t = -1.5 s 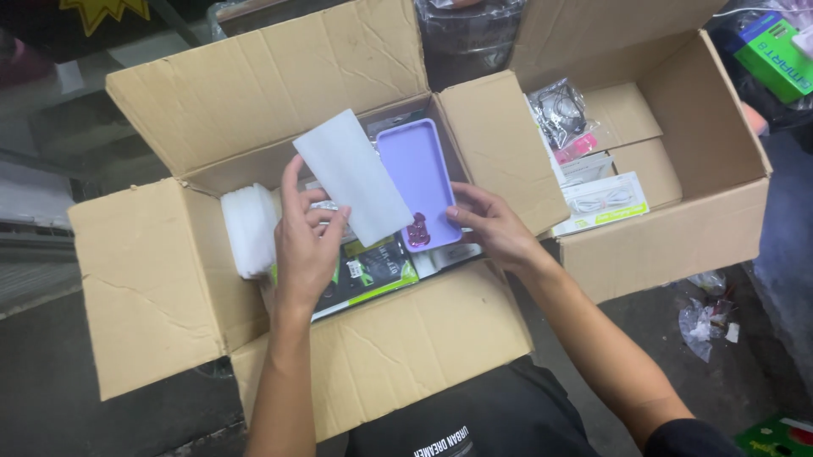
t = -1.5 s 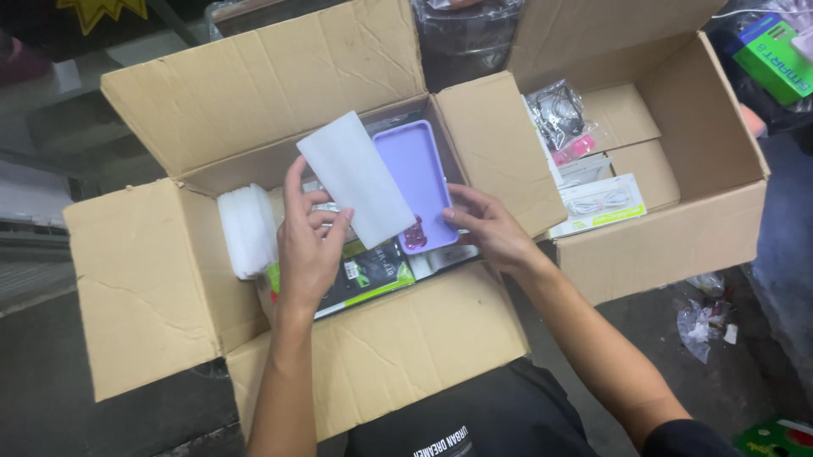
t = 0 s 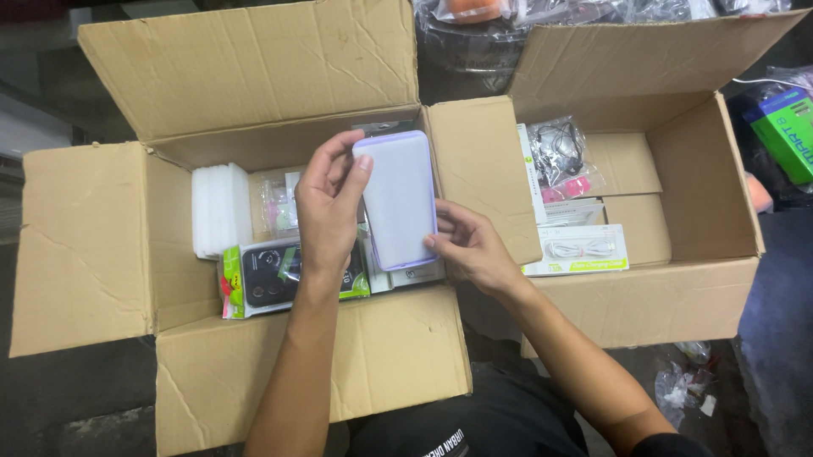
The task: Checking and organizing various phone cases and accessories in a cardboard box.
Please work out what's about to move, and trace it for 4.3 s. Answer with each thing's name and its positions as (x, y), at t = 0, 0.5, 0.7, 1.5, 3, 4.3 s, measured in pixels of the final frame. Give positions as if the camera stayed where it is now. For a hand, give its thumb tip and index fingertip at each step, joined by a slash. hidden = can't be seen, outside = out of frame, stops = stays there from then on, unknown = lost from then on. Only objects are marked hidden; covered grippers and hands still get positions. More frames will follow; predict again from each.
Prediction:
purple phone case: (399, 201) (425, 200) (428, 208) (442, 232) (301, 234) (312, 289)
white foam insert sheet: (399, 202) (420, 198) (421, 204) (433, 221) (308, 229) (329, 282)
clear plastic bag with green header: (381, 128) (381, 128) (381, 128) (381, 128) (381, 179) (375, 172)
left hand: (365, 159)/(360, 132) (395, 197)/(371, 146) (399, 215)/(380, 172) (407, 273)/(394, 229) (288, 256)/(271, 225) (337, 242)/(332, 222)
right hand: (428, 240)/(419, 203) (446, 240)/(436, 200) (451, 244)/(441, 205) (465, 200)/(456, 170) (397, 208)/(381, 193) (387, 207)/(390, 203)

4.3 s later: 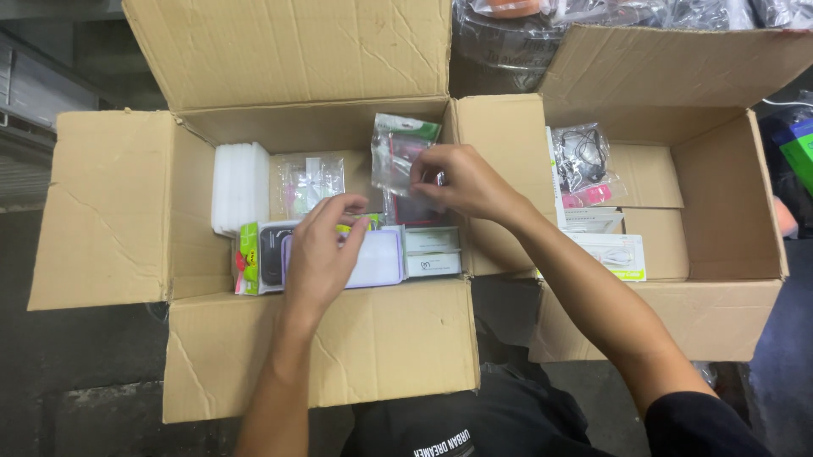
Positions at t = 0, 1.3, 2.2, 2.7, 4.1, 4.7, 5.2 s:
purple phone case: (347, 258) (330, 273) stops
white foam insert sheet: (356, 258) (323, 273) stops
clear plastic bag with green header: (405, 157) (427, 240) (423, 244) (415, 256) (428, 251) (442, 249) (441, 252)
left hand: (367, 220)/(363, 200) (428, 259)/(415, 215) (378, 239)/(387, 232) (344, 243)/(361, 243) (384, 239)/(385, 232) (392, 239)/(390, 231) (378, 240)/(364, 224)
right hand: (417, 191)/(421, 188) (450, 226)/(458, 214) (446, 283)/(427, 232) (460, 277)/(468, 243) (431, 288)/(438, 218) (451, 267)/(430, 194) (456, 265)/(434, 193)

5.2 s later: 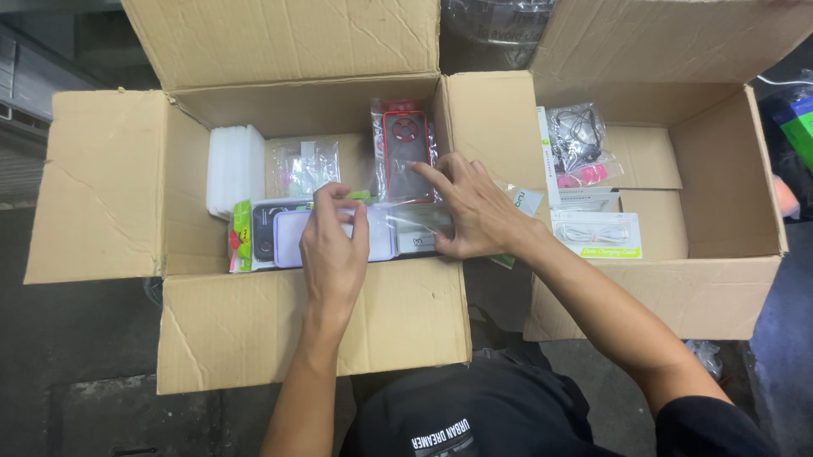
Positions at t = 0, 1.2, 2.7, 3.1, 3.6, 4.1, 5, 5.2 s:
clear plastic bag with green header: (422, 218) (427, 198) (425, 177) (437, 186) (428, 194) stops
left hand: (361, 208)/(347, 193) (381, 200)/(380, 200) (387, 213)/(387, 207) (401, 232)/(403, 214) (362, 204)/(365, 196) (375, 203)/(377, 200) (366, 187)/(370, 185) (379, 203)/(369, 190)
right hand: (440, 235)/(415, 161) (452, 228)/(433, 144) (484, 207)/(453, 144) (489, 208)/(454, 146) (479, 197)/(461, 139) (436, 247)/(429, 151) (452, 227)/(432, 155) (451, 223)/(439, 148)

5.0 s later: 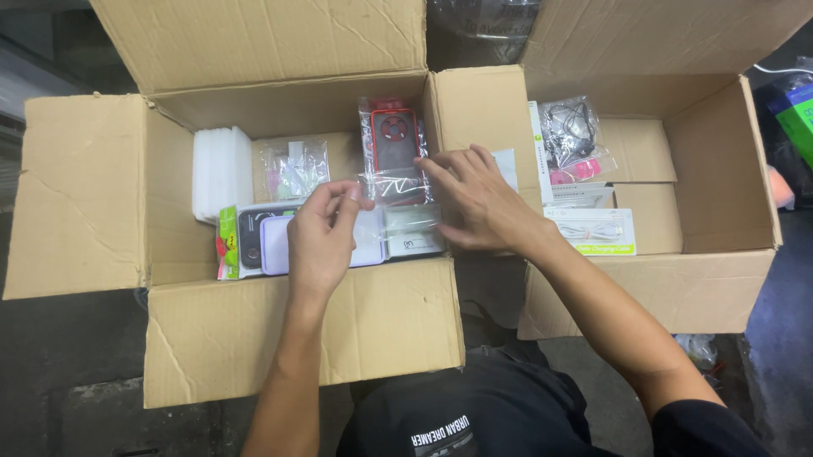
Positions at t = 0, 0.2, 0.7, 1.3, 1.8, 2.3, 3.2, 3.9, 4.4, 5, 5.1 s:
purple phone case: (290, 242) (290, 242) (290, 242) (290, 242) (290, 242) (290, 242) (326, 241) (322, 243) (268, 211) (308, 230) (321, 230)
white foam insert sheet: (282, 242) (282, 242) (282, 242) (282, 242) (282, 242) (282, 242) (331, 240) (327, 242) (277, 210) (317, 228) (330, 229)
clear plastic bag with green header: (413, 201) (417, 203) (414, 205) (412, 200) (415, 202) (416, 201) (414, 196) (417, 192) (416, 190) (420, 210) (421, 215)
left hand: (353, 192)/(357, 190) (367, 208)/(356, 195) (366, 204)/(364, 197) (375, 224)/(370, 212) (383, 233)/(375, 218) (370, 207)/(365, 199) (312, 242)/(272, 207) (295, 235)/(273, 212) (231, 217)/(195, 192) (277, 220)/(251, 185) (290, 223)/(260, 183)
right hand: (442, 230)/(419, 159) (441, 226)/(426, 152) (430, 236)/(406, 159) (437, 236)/(415, 157) (440, 229)/(416, 158) (453, 225)/(419, 162) (442, 226)/(429, 157) (444, 226)/(436, 152) (443, 228)/(433, 150) (437, 234)/(423, 161) (434, 242)/(418, 166)

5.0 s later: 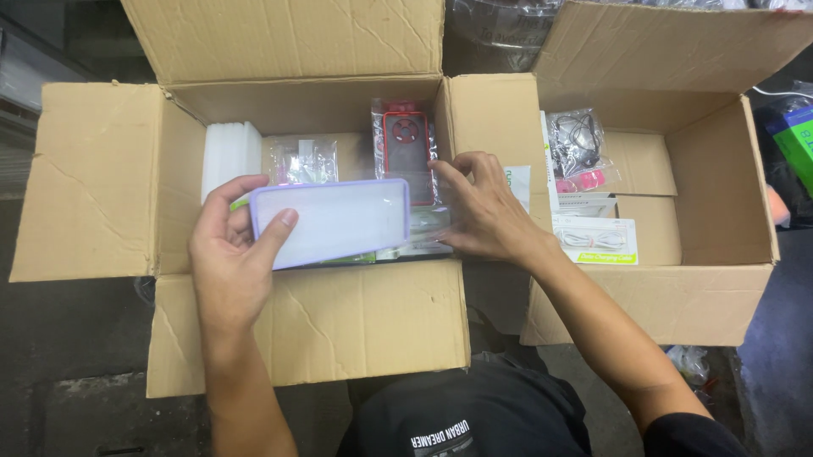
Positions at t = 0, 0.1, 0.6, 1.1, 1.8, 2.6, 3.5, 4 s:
purple phone case: (330, 223) (344, 224) (365, 221) (379, 211) (401, 208) (413, 210) (411, 225) (431, 235)
white foam insert sheet: (332, 223) (345, 224) (366, 220) (378, 210) (399, 208) (411, 210) (409, 225) (427, 234)
clear plastic bag with green header: (429, 211) (430, 216) (414, 220) (407, 211) (409, 209) (418, 213) (413, 233) (427, 246)
left hand: (289, 214)/(265, 178) (303, 217)/(274, 177) (331, 211)/(294, 173) (333, 219)/(311, 183) (359, 219)/(347, 182) (393, 227)/(373, 196) (356, 191)/(350, 173) (393, 187)/(390, 171)
right hand: (444, 235)/(435, 162) (441, 243)/(430, 166) (433, 247)/(423, 173) (426, 248)/(425, 173) (421, 245)/(428, 170) (407, 243)/(423, 167) (419, 212)/(428, 197) (425, 180)/(428, 170)

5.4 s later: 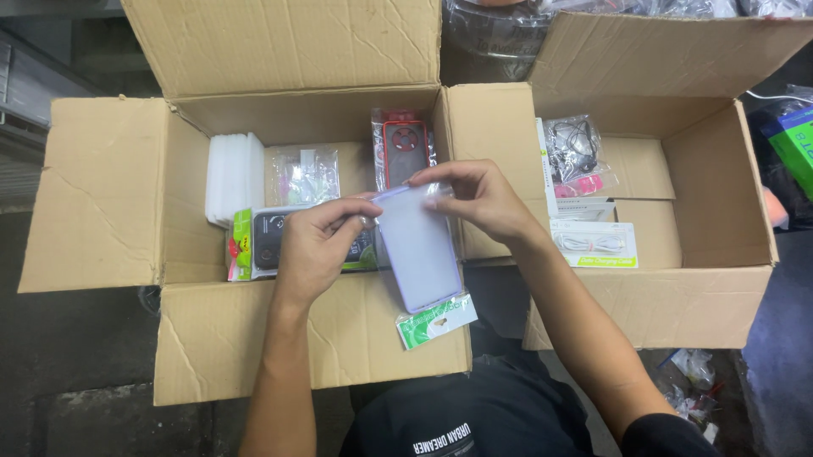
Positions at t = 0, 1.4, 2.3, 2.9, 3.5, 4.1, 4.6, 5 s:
purple phone case: (418, 248) (406, 232) (301, 194) (263, 163) (185, 187) (86, 199) (172, 207) hidden
white foam insert sheet: (418, 248) (406, 232) (301, 194) (263, 163) (185, 187) hidden hidden hidden
clear plastic bag with green header: (420, 260) (407, 245) (296, 205) (258, 176) (184, 192) (93, 193) (171, 197) (208, 203)
black phone case in green and yellow packaging: (274, 241) (274, 241) (274, 241) (274, 241) (274, 241) (274, 241) (343, 226) (336, 228)
left hand: (362, 218)/(377, 210) (396, 193)/(372, 159) (283, 153)/(284, 135) (140, 195)/(133, 159) (98, 243)/(94, 196) (92, 210)/(73, 214) (181, 215)/(163, 209) (218, 217)/(197, 204)
right hand: (430, 205)/(416, 182) (414, 190)/(417, 173) (321, 158)/(323, 139) (293, 111)/(295, 111) (241, 145)/(234, 153) (213, 168)/(226, 173) (216, 236)/(204, 222) (231, 229)/(219, 190)

